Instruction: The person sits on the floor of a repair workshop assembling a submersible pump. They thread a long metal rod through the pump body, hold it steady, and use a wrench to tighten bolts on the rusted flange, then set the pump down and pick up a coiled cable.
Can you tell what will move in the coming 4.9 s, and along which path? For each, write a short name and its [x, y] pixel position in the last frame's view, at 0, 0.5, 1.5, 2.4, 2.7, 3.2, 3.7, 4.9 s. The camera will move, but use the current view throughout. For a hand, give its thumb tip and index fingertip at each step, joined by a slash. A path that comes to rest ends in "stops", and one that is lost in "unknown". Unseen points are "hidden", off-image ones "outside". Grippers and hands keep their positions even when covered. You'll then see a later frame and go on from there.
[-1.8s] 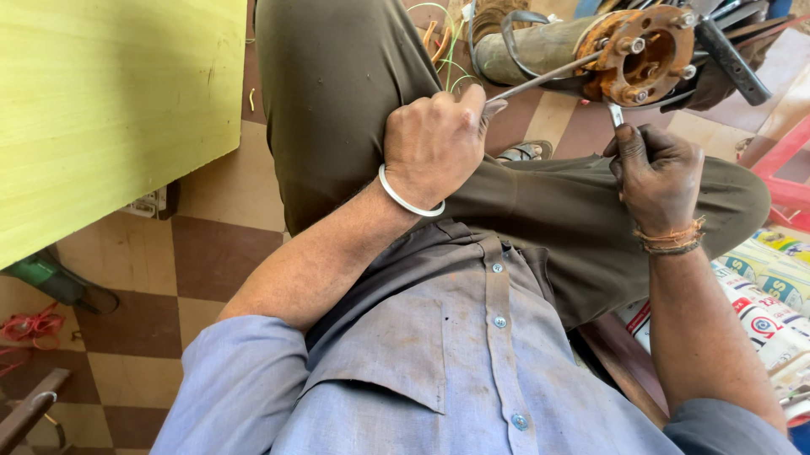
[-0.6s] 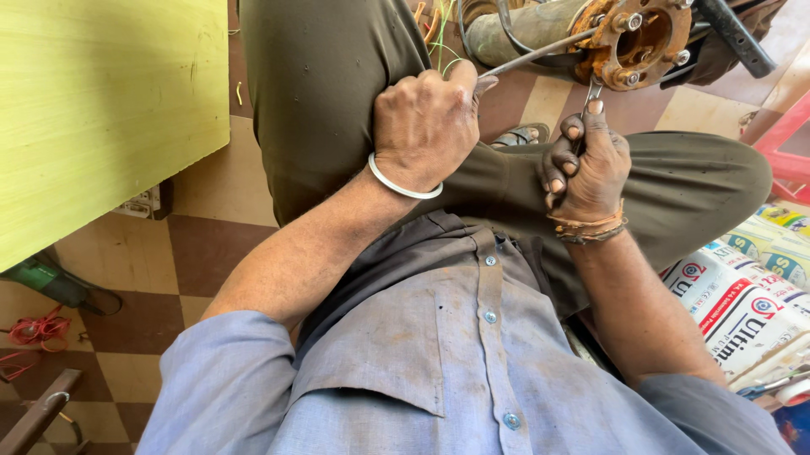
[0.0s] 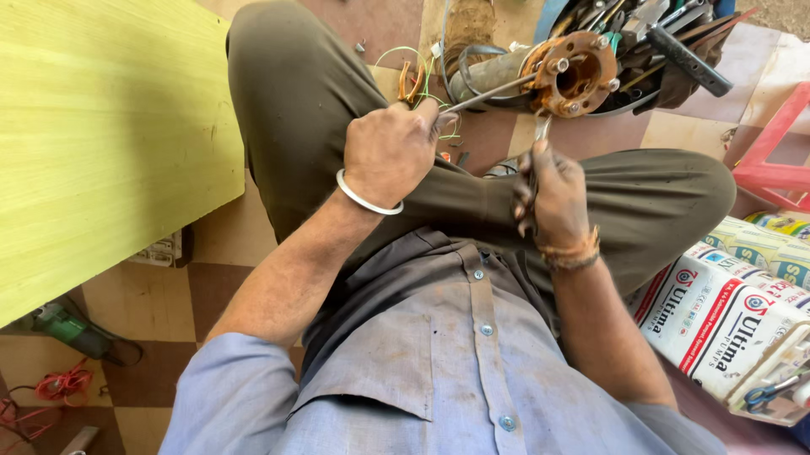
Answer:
rusty cylindrical submersible pump body: [542, 76] [544, 71] [522, 71] [519, 62] [528, 74] stops
long screwdriver with blue handle: [478, 99] [480, 15] outside outside [412, 61] [430, 89] [425, 48] [464, 107]
silver combination wrench: [542, 131] [708, 100] [568, 49] [562, 45] [628, 102] [534, 141] [517, 134] [578, 205]
left hand: [451, 119]/[424, 125] outside outside outside [382, 97]/[369, 102] [382, 125]/[373, 112] [389, 51]/[378, 43] [437, 130]/[414, 137]
right hand: [541, 145]/[526, 172] [668, 99]/[658, 103] [516, 68]/[607, 34] [512, 60]/[603, 33] [627, 116]/[615, 123] [543, 160]/[532, 170] [520, 149]/[507, 157] [564, 197]/[558, 189]

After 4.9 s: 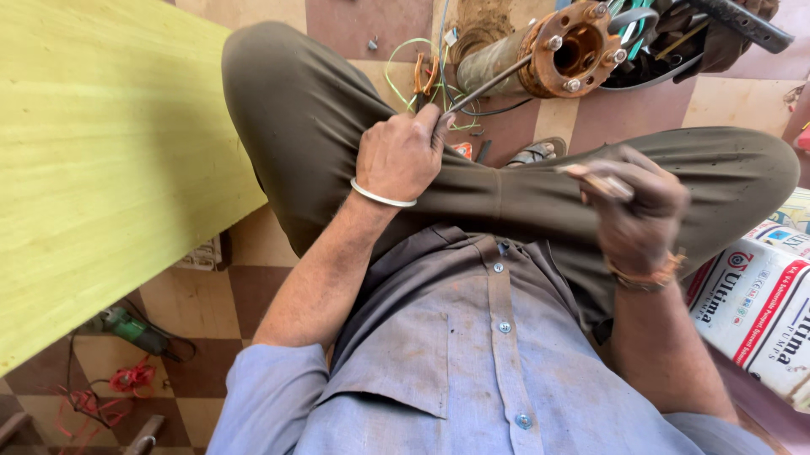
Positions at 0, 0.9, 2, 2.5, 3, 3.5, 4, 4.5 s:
silver combination wrench: [602, 183] [572, 110] [548, 105] [561, 115] [576, 103] [576, 112] [563, 110] [553, 103]
right hand: [587, 176]/[581, 168] [579, 128]/[567, 130] [552, 110]/[533, 134] [566, 129]/[549, 161] [588, 106]/[572, 136] [585, 117]/[574, 145] [569, 120]/[555, 142] [550, 107]/[534, 129]

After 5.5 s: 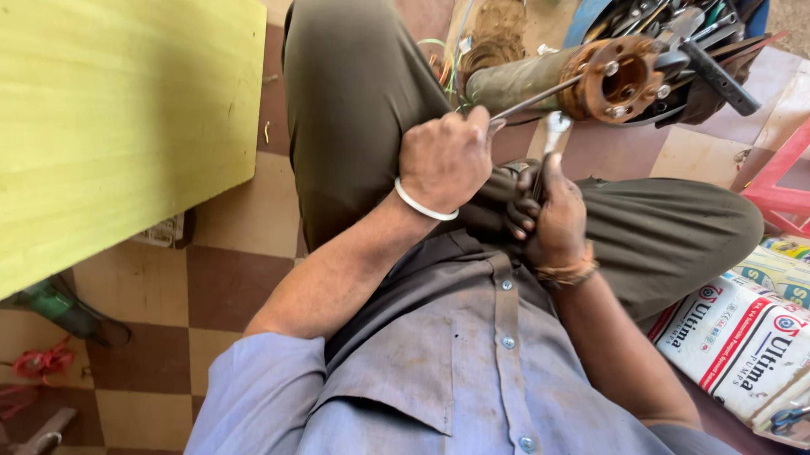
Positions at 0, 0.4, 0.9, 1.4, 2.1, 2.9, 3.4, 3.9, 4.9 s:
silver combination wrench: [552, 139] [596, 143] [598, 136] [587, 141] [563, 149] [600, 134] [585, 130] [578, 143] [648, 169]
right hand: [560, 160]/[531, 184] [605, 160]/[589, 176] [603, 145]/[589, 171] [596, 149]/[581, 179] [578, 158]/[560, 189] [602, 140]/[595, 178] [586, 136]/[561, 157] [581, 153]/[557, 190] [650, 179]/[637, 188]

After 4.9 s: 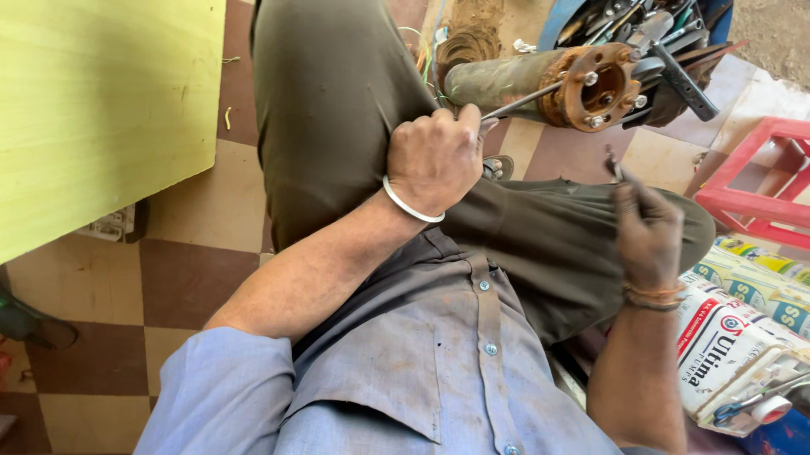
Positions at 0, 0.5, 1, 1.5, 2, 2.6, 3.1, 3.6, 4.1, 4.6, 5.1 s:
rusty cylindrical submersible pump body: [551, 86] [549, 92] [546, 93] [548, 95] [552, 103] [547, 102] [540, 102] [540, 102] [550, 90] stops
long screwdriver with blue handle: [513, 105] [517, 108] [518, 101] [519, 102] [522, 99] [521, 102] [516, 105] [515, 100] [528, 121] [509, 115] [509, 123]
silver combination wrench: [618, 172] [755, 147] [716, 165] [644, 158] [663, 123] [651, 115] [632, 139] [625, 141] [625, 139] [625, 134] [632, 115]
left hand: [477, 127]/[465, 130] [487, 133]/[471, 135] [480, 122]/[470, 124] [485, 121]/[472, 125] [496, 118]/[477, 123] [491, 121]/[476, 123] [497, 120]/[471, 123] [506, 116]/[471, 117] [511, 133]/[488, 145] [490, 136]/[472, 141] [483, 149]/[461, 158]
right hand: [619, 182]/[607, 190] [749, 157]/[745, 148] [732, 228]/[730, 214] [650, 168]/[659, 155] [673, 136]/[677, 122] [663, 130]/[668, 115] [634, 142]/[630, 148] [621, 150]/[640, 158] [620, 142]/[615, 158] [632, 143]/[636, 141] [639, 116]/[638, 138]

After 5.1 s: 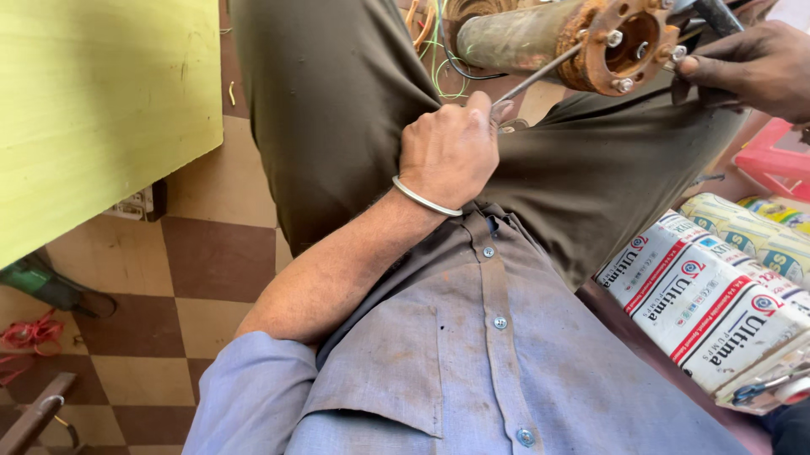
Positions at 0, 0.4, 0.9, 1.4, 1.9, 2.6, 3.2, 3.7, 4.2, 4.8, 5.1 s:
rusty cylindrical submersible pump body: [572, 40] [572, 41] [575, 45] [574, 52] [573, 61] [582, 35] [595, 29] stops
long screwdriver with blue handle: [529, 81] [529, 85] [532, 87] [531, 87] [531, 88] [479, 72] [463, 118] [548, 132] [672, 62] outside outside
silver combination wrench: [672, 64] [665, 82] [666, 83] [659, 92] [649, 102] [624, 82] [592, 83] [607, 113] [661, 15] stops
left hand: [500, 113]/[475, 123] [508, 110]/[478, 126] [506, 112]/[477, 126] [508, 109]/[480, 122] [496, 116]/[480, 123] [449, 110]/[422, 117] [483, 158]/[473, 164] [558, 190]/[553, 163] [547, 200]/[553, 160] [497, 136]/[490, 115] [620, 41]/outside
right hand: [680, 65]/[678, 91] [673, 84]/[671, 121] [666, 82]/[673, 127] [659, 87]/[661, 132] [654, 93]/[640, 145] [651, 100]/[637, 119] [612, 109]/[589, 125] [624, 148]/[606, 143] outside outside [698, 49]/[730, 11]

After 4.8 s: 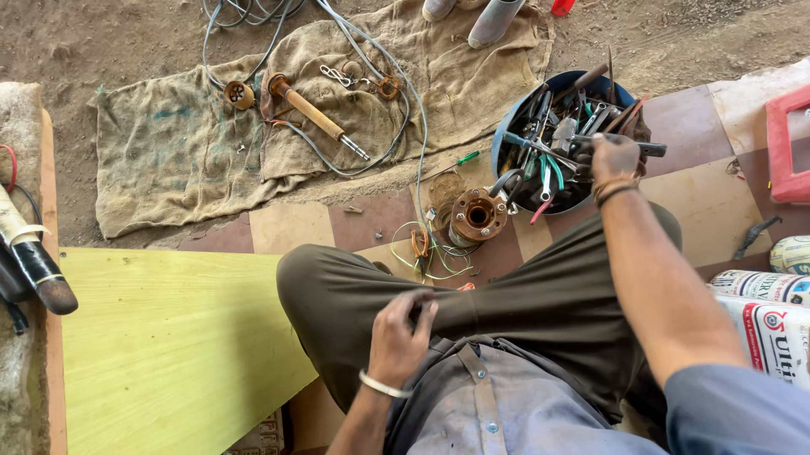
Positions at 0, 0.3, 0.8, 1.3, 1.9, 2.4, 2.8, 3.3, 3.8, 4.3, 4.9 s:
left hand: [434, 303]/[428, 293] [466, 229]/[451, 205] [459, 207]/[445, 206] [383, 225]/[401, 216] [390, 226]/[407, 213] [395, 208]/[398, 204] [399, 227]/[384, 218] [515, 251]/[498, 224] [492, 239]/[490, 223] [490, 237]/[485, 212] [428, 184]/[423, 157]
right hand: [589, 116]/[582, 116] [512, 210]/[514, 189] [501, 198]/[504, 191] [544, 191]/[523, 188] [611, 213]/[570, 213] [648, 258]/[612, 262] [654, 277]/[621, 281] [541, 238]/[523, 230] [512, 239]/[506, 218] [508, 229]/[499, 216] [514, 191]/[511, 169]

